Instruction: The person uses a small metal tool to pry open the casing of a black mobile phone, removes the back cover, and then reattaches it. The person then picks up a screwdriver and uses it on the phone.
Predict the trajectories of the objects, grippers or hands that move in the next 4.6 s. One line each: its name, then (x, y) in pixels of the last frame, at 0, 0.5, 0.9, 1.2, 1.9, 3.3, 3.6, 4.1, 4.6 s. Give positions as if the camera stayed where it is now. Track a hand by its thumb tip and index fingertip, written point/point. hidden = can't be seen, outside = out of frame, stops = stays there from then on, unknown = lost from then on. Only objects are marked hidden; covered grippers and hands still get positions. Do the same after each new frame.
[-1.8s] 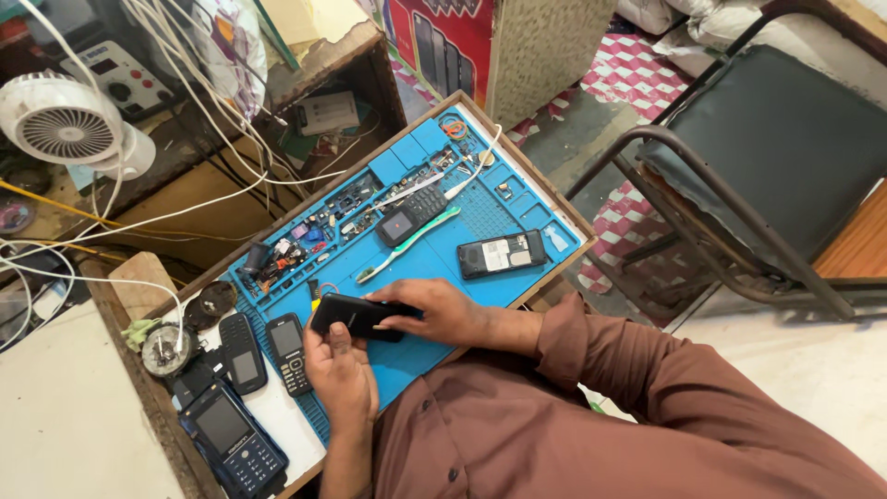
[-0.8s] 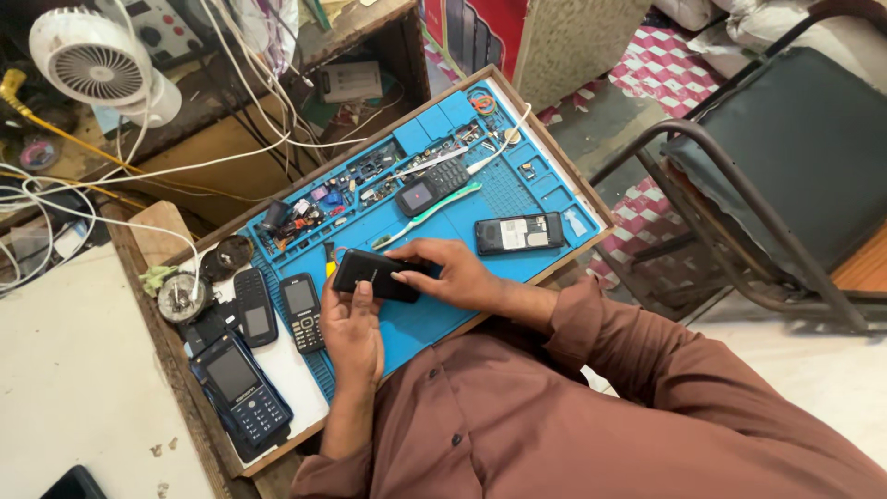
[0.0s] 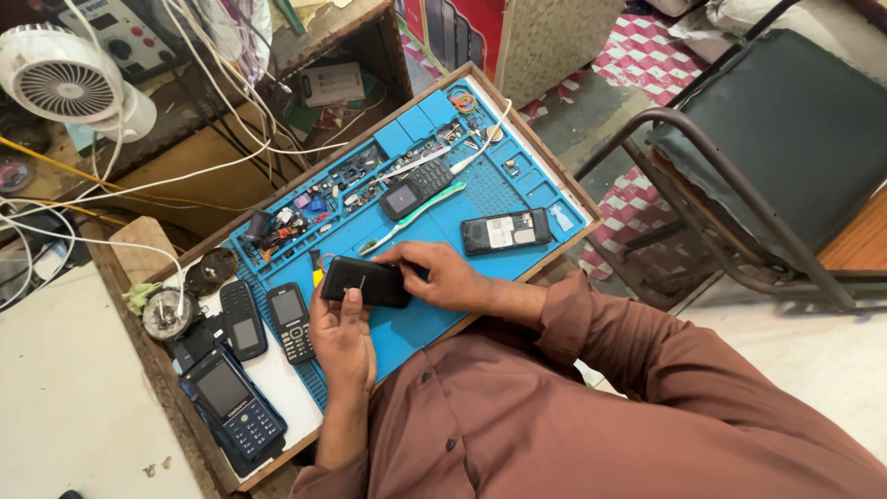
black Samsung keypad phone: (367, 283) (369, 285) (370, 283) (375, 286) (374, 289) (355, 297) (357, 300) (370, 301) (366, 311)
left hand: (354, 292)/(338, 266) (353, 293)/(338, 267) (356, 292)/(343, 269) (359, 296)/(352, 274) (351, 296)/(353, 280) (374, 300)/(355, 280) (373, 305)/(357, 292) (379, 306)/(359, 285) (391, 320)/(355, 283)
right hand: (402, 274)/(377, 260) (389, 287)/(374, 262) (385, 297)/(374, 262) (390, 329)/(371, 269) (387, 292)/(369, 268) (395, 295)/(361, 274) (389, 310)/(368, 280) (383, 322)/(368, 290) (402, 311)/(364, 282)

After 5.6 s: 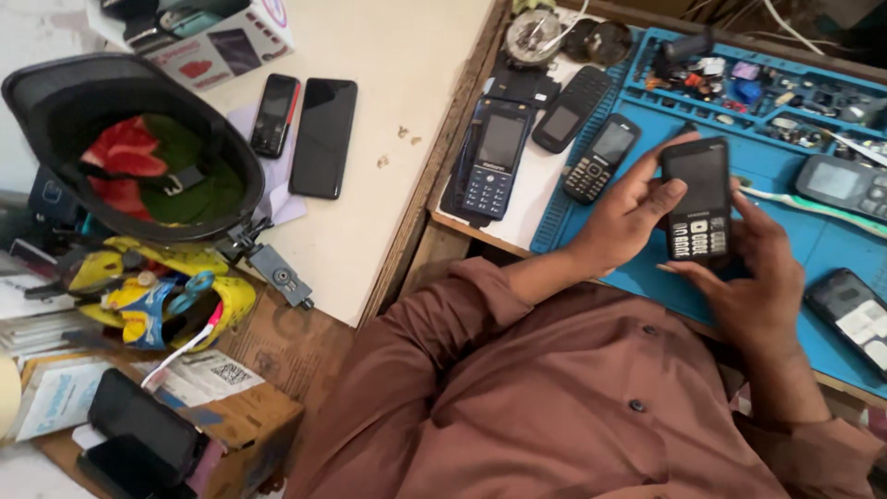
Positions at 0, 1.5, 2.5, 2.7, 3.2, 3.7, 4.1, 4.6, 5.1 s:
black Samsung keypad phone: (696, 202) (495, 138) (503, 144) (501, 145) (501, 147) (505, 143) (510, 145) (511, 137) (521, 149)
left hand: (682, 185)/(692, 144) (519, 137)/(480, 91) (538, 118)/(501, 81) (535, 112)/(506, 80) (512, 97)/(495, 85) (525, 120)/(512, 83) (531, 121)/(520, 95) (523, 123)/(519, 102) (547, 137)/(529, 103)
right hand: (670, 264)/(736, 197) (693, 240)/(692, 227) (692, 235)/(691, 217) (695, 236)/(694, 216) (719, 229)/(715, 215) (706, 227)/(701, 215) (715, 235)/(711, 226) (737, 250)/(736, 234) (732, 251)/(728, 237)

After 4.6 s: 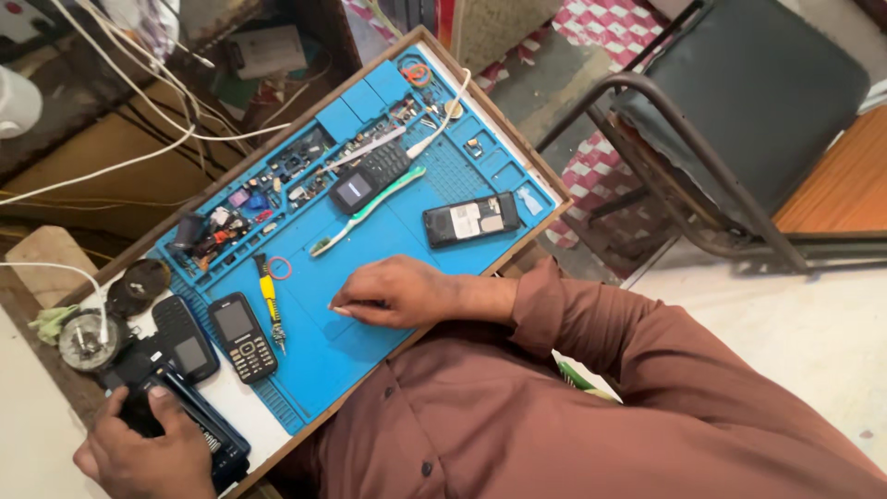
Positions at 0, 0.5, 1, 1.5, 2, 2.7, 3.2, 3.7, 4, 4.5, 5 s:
black Samsung keypad phone: (169, 427) (186, 424) (169, 441) (163, 442) (166, 445) (112, 483) (195, 456) (252, 426) (259, 428) (251, 432) (247, 419)
yellow and black screwdriver: (269, 294) (269, 294) (269, 294) (269, 294) (269, 294) (269, 294) (269, 294) (269, 294) (295, 295) (311, 277) (331, 275)
left hand: (162, 409)/(136, 408) (192, 392)/(140, 402) (169, 405)/(108, 416) (164, 405)/(101, 416) (164, 409)/(102, 420) (104, 443)/(44, 458) (157, 446)/(145, 411) (245, 412)/(206, 392) (253, 409)/(206, 402) (239, 414)/(206, 400) (218, 415)/(211, 381)
right hand: (348, 318)/(337, 310) (350, 318)/(340, 312) (335, 329)/(328, 323) (338, 330)/(329, 323) (334, 331)/(327, 325) (331, 333)/(318, 328) (326, 337)/(314, 329) (269, 330)/(248, 302) (252, 327)/(250, 311) (267, 303)/(259, 257) (301, 300)/(292, 249)

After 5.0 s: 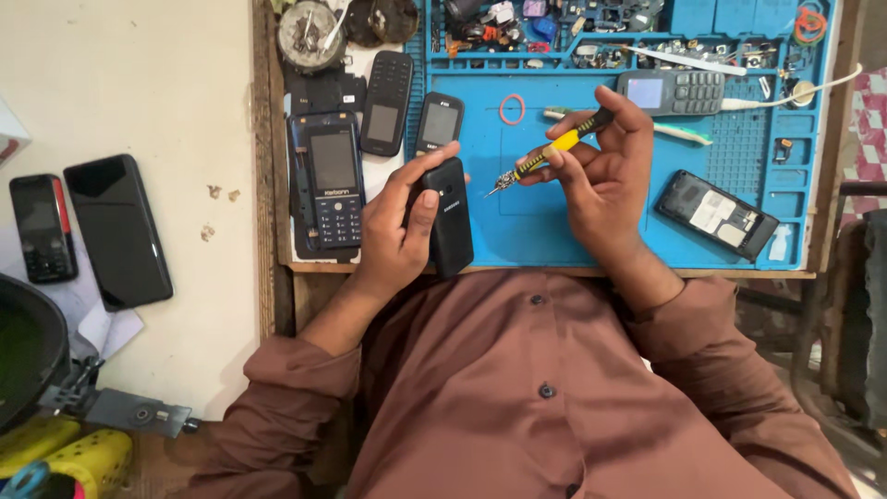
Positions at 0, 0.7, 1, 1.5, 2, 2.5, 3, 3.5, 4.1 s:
black Samsung keypad phone: (446, 216) (468, 204) (471, 205) (457, 204) (443, 201) (441, 215) (448, 222) (445, 228) (450, 237)
yellow and black screwdriver: (557, 147) (560, 171) (559, 168) (584, 152) (585, 153) (561, 152) (558, 144) (555, 139) (547, 136)
left hand: (433, 193)/(440, 156) (464, 211)/(450, 140) (470, 216)/(456, 143) (447, 204)/(451, 147) (474, 228)/(450, 154) (427, 194)/(467, 168) (430, 196)/(468, 172) (429, 200)/(457, 161) (454, 211)/(472, 177)
right hand: (556, 152)/(604, 97) (559, 174)/(617, 137) (554, 173)/(613, 138) (581, 152)/(643, 117) (590, 149)/(635, 118) (576, 145)/(622, 101) (569, 142)/(620, 95) (559, 145)/(599, 94) (535, 147)/(586, 73)

